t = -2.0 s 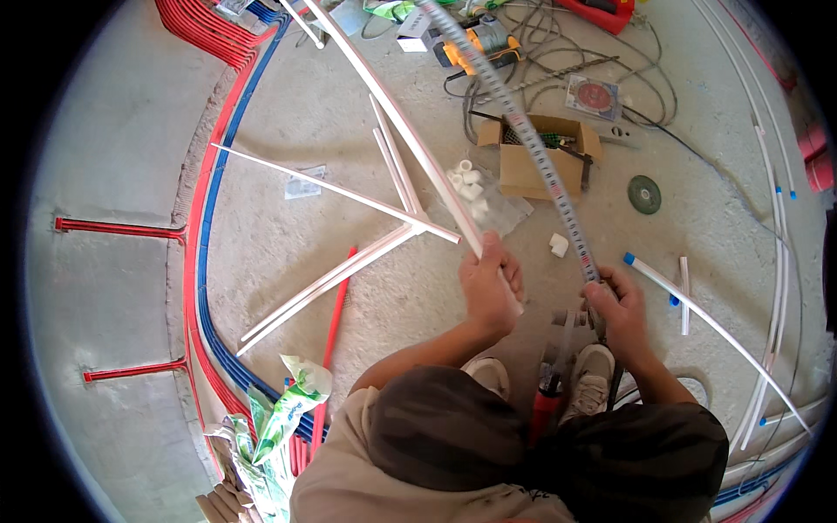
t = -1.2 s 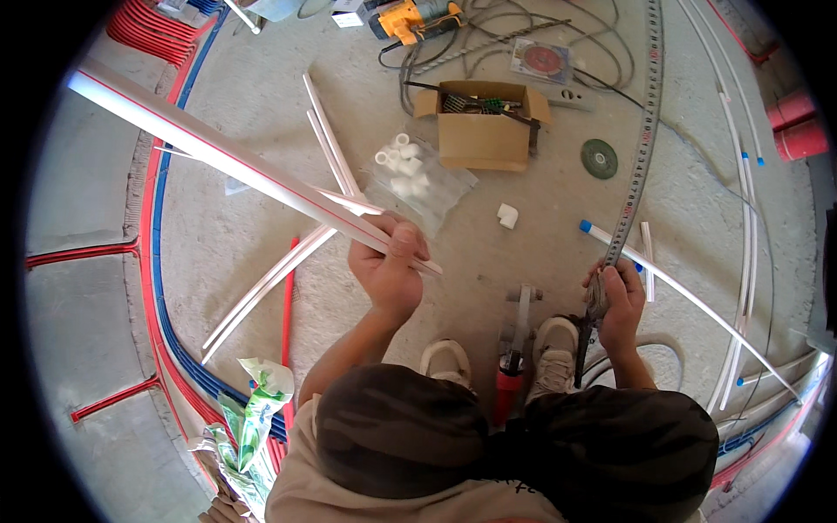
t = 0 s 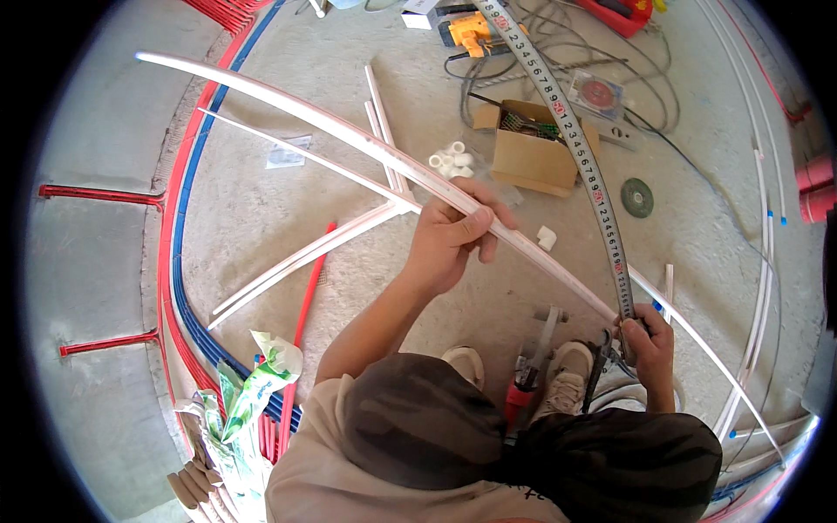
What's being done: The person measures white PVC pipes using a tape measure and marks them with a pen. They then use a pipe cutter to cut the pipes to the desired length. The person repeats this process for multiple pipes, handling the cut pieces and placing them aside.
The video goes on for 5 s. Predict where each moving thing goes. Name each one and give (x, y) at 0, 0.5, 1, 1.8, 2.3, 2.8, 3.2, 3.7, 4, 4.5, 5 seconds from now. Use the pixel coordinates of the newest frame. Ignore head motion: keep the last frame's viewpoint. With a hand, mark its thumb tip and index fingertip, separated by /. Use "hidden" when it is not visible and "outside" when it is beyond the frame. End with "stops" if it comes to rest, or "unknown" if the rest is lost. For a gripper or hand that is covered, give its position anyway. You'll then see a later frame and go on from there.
white pipe with blue cap: (392, 157) (424, 159) (416, 165) (426, 199) (450, 215) (457, 217) (448, 226) (493, 266) (508, 296) (512, 293) (514, 292)
tape measure: (628, 340) (631, 338) (607, 334) (604, 325) (623, 317) (633, 303) (648, 300) (681, 292) (683, 293) (683, 281) (690, 279)
left hand: (493, 217)/(495, 208) (553, 289)/(558, 287) (564, 311)/(569, 304) (553, 302)/(557, 292) (543, 268)/(545, 256) (529, 252)/(536, 243) (534, 260)/(542, 241) (506, 281)/(520, 259) (511, 307)/(526, 289) (511, 366)/(521, 366) (483, 291)/(485, 304)
right hand: (627, 325)/(622, 321) (625, 322)/(624, 319) (599, 322)/(596, 316) (594, 323)/(595, 317) (621, 316)/(621, 313) (633, 304)/(630, 295) (648, 302)/(648, 289) (677, 292)/(680, 272) (683, 295)/(682, 273) (682, 283)/(681, 260) (691, 281)/(689, 256)

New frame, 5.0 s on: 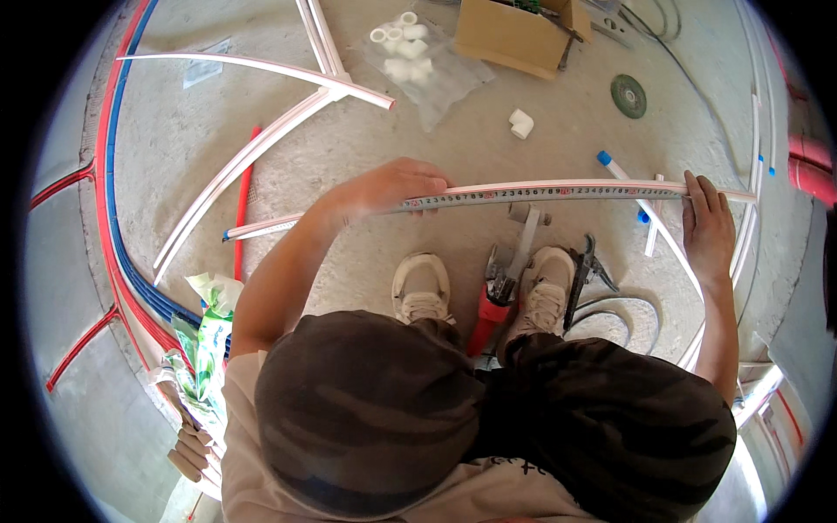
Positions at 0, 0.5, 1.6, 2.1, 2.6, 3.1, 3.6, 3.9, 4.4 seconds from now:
white pipe with blue cap: (484, 187) (481, 187) (507, 183) (479, 186) (509, 182) (521, 177) (542, 182) (486, 187) (433, 200)
tape measure: (689, 199) (699, 197) (699, 200) (700, 200) (708, 206) (732, 209) (725, 210) (715, 210) (718, 221)
left hand: (445, 187)/(447, 203) (464, 193)/(457, 201) (455, 190)/(437, 202) (457, 191)/(445, 201) (402, 191)/(390, 197) (348, 201)/(348, 213) (344, 197)/(345, 205) (356, 198)/(349, 209) (392, 207)/(390, 214)
right hand: (690, 201)/(691, 173) (701, 201)/(696, 168) (689, 194)/(713, 179) (686, 195)/(710, 178) (693, 201)/(714, 186) (715, 204)/(733, 197) (712, 208)/(715, 185) (711, 215)/(708, 195) (715, 221)/(713, 206)

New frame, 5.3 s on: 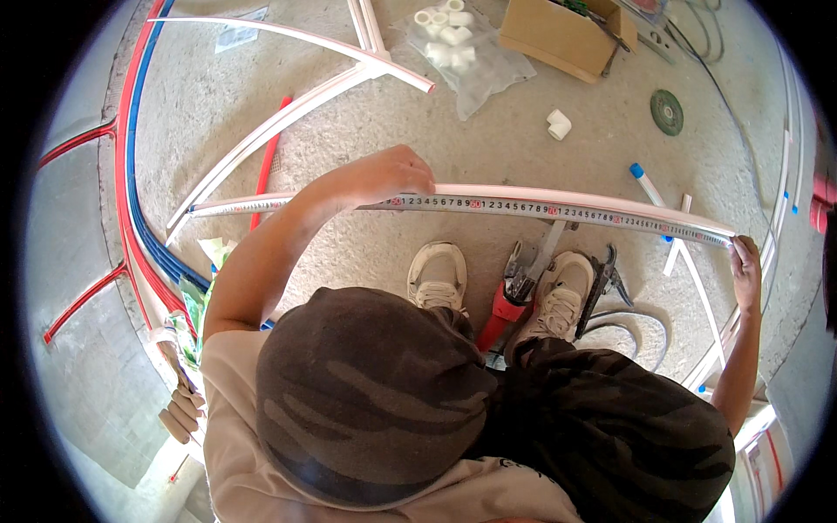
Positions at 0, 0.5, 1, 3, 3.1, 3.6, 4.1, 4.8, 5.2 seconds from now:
white pipe with blue cap: (464, 190) (462, 190) (465, 186) (544, 99) (555, 105) (563, 116) (565, 123) (612, 108) (623, 114)
tape measure: (736, 250) (737, 247) (737, 247) (649, 292) stops
black pipe cutter: (605, 275) (605, 275) (605, 275) (605, 275) (605, 275) (605, 275) (634, 286) (649, 210) (616, 161)
left hand: (428, 193)/(421, 201) (432, 186)/(419, 199) (434, 186)/(413, 197) (519, 107)/(520, 88) (529, 114)/(528, 93) (535, 124)/(533, 96) (542, 128)/(540, 96) (604, 111)/(604, 78) (622, 118)/(630, 86)
right hand: (733, 249)/(734, 235) (735, 248)/(736, 233) (737, 249)/(735, 233) (578, 312)/(616, 277) (588, 309)/(623, 276) (595, 290)/(621, 278) (615, 284)/(631, 275) (627, 231)/(623, 223) (592, 180)/(612, 154)

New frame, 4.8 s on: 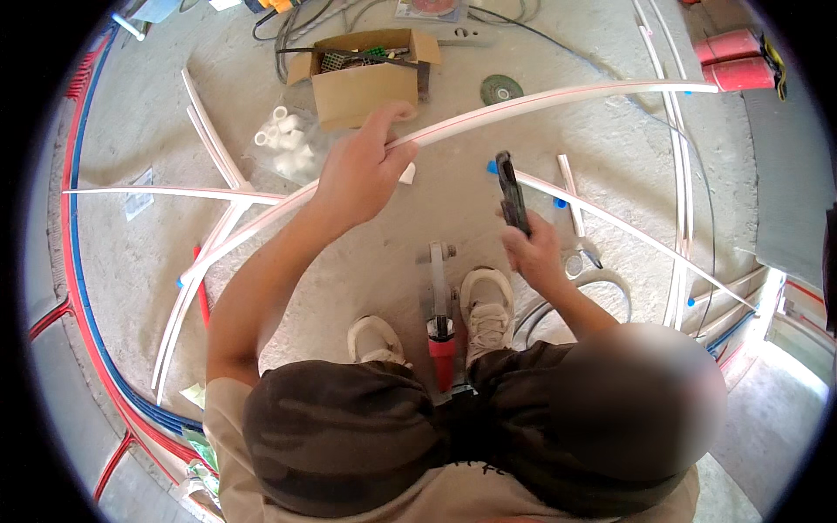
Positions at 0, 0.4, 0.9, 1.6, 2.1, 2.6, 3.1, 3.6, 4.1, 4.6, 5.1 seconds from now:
white pipe with blue cap: (418, 139) (443, 130) (445, 142) (446, 136) (457, 137) (282, 218) (217, 319) (241, 326) (245, 322) (247, 316) (290, 298)
black pipe cutter: (513, 199) (463, 173) (460, 173) (461, 168) (467, 168) (492, 197) (515, 240) (522, 216) stops
short white pipe offcut: hidden hidden hidden hidden hidden (543, 81) (543, 81) (543, 81) (539, 79) (586, 96) (607, 131)
left hand: (410, 148)/(401, 117) (441, 138)/(436, 103) (447, 150)/(442, 118) (444, 147)/(441, 114) (447, 146)/(446, 111) (412, 197)/(410, 183) (367, 314)/(363, 312) (350, 305)/(354, 292) (346, 301)/(347, 286) (327, 300)/(331, 285) (343, 249)/(342, 230)
right hand: (506, 227)/(502, 221) (452, 202)/(463, 167) (447, 203)/(462, 168) (442, 190)/(455, 183) (443, 187)/(458, 195) (473, 225)/(496, 232) (530, 264)/(538, 216) (550, 213)/(545, 202) (501, 89)/(515, 87) (562, 135)/(576, 128) (577, 227)/(577, 207)

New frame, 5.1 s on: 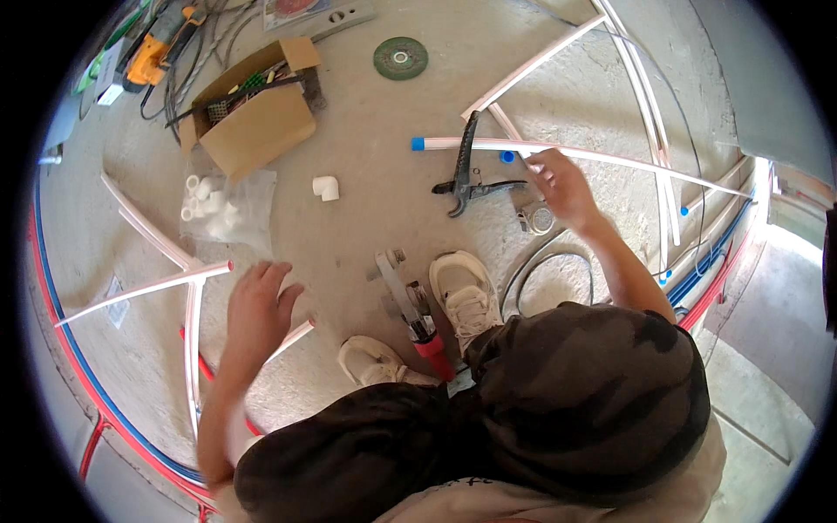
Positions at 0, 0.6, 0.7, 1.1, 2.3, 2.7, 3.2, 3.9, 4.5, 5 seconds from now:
tape measure: (536, 218) hidden hidden hidden (451, 214) (479, 214) (534, 203) (611, 181) (617, 196) (626, 201)
long white pipe with blue cap: (608, 158) (606, 159) (605, 156) (604, 141) (616, 182) (648, 192) (616, 180) (464, 183) (453, 193) (464, 196)
left hand: (296, 292)/(287, 275) (429, 164)/(433, 152) (434, 163)/(434, 153) (436, 124)/(437, 122) (447, 179)/(434, 181) (451, 181)/(442, 185) (443, 203)/(432, 190) (124, 270)/(131, 254) (114, 279)/(119, 264) (101, 289)/(105, 272)
right hand: (533, 177)/(527, 155) (484, 195)/(479, 190) (484, 196)/(478, 190) (481, 190)/(461, 176) (407, 252)/(435, 210) (442, 238)/(470, 207) (511, 205)/(527, 187) (599, 178)/(603, 173) (607, 193)/(601, 173) (607, 197)/(601, 184)

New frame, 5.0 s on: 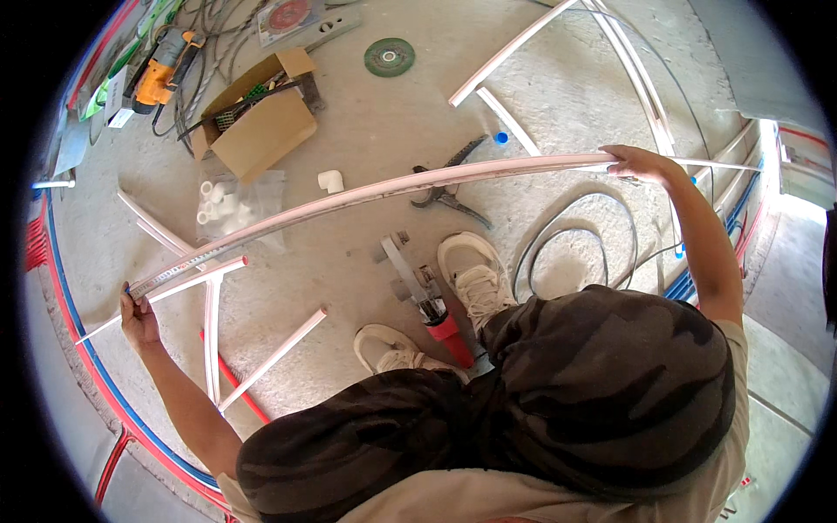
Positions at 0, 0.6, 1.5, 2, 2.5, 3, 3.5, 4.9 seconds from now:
tape measure: (628, 171) (618, 162) (577, 161) (569, 173) (555, 180) stops
long white pipe with blue cap: (458, 171) (453, 167) (432, 165) (384, 179) (386, 183) (387, 184) (389, 187) (482, 172)
left hand: (122, 296)/(125, 281) (123, 297)/(135, 297) (317, 210)/(324, 180) (350, 209)/(345, 191) (353, 210)/(345, 202) (353, 209)/(343, 204) (350, 213)/(343, 210) (338, 220)/(356, 196)
right hand: (609, 170)/(602, 158) (598, 165)/(597, 164) (535, 164)/(536, 164) (541, 171)/(531, 155) (542, 174)/(544, 165) (538, 173)/(544, 165) (539, 177)/(544, 170) (545, 174)/(543, 174)

